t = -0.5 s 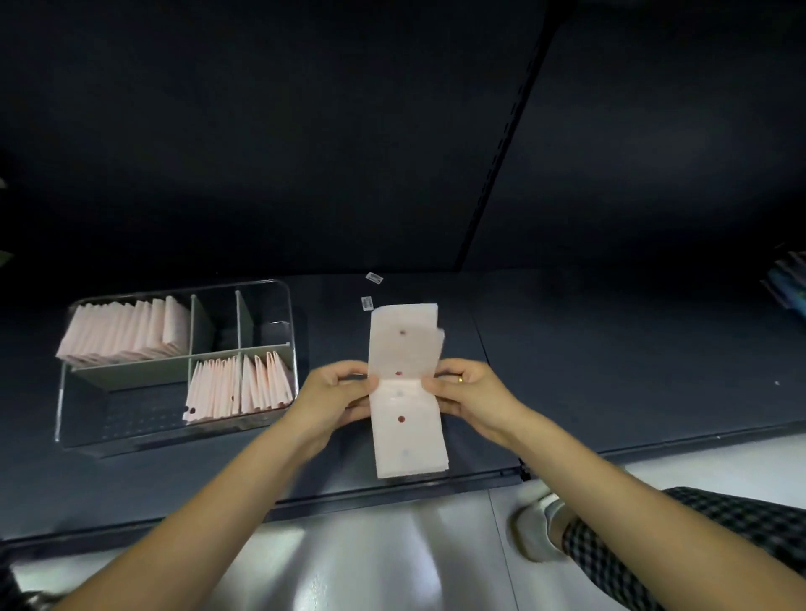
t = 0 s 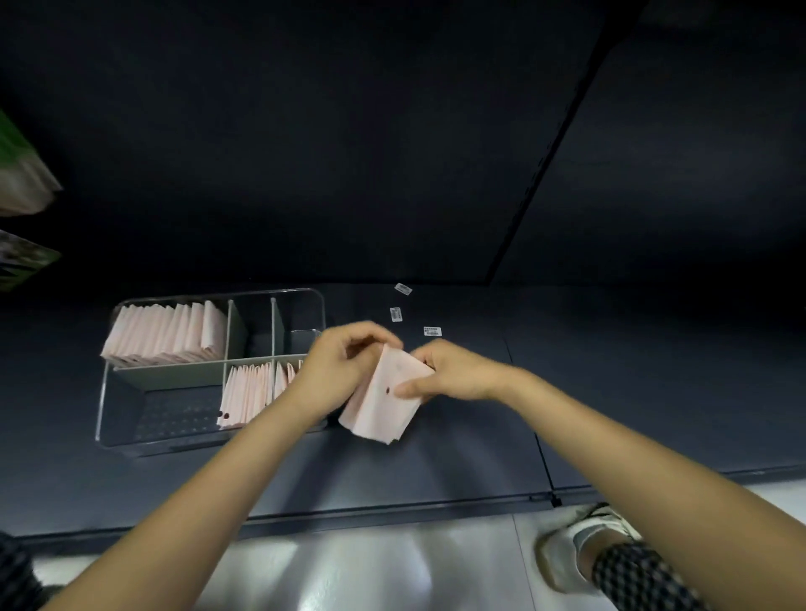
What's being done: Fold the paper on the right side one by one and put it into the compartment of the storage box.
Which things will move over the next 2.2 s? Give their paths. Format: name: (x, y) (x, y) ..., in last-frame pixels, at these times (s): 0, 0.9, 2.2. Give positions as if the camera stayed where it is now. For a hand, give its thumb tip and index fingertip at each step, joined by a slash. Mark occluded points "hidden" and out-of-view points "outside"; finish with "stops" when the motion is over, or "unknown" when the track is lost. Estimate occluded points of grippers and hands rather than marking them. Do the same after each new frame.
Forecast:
pink patterned paper: (385, 394) (223, 315) hidden
left hand: (378, 347)/(401, 345) (181, 341)/(191, 332) (212, 249)/(220, 244)
right hand: (395, 394)/(394, 387) (240, 318)/(247, 312) (301, 301)/(290, 304)

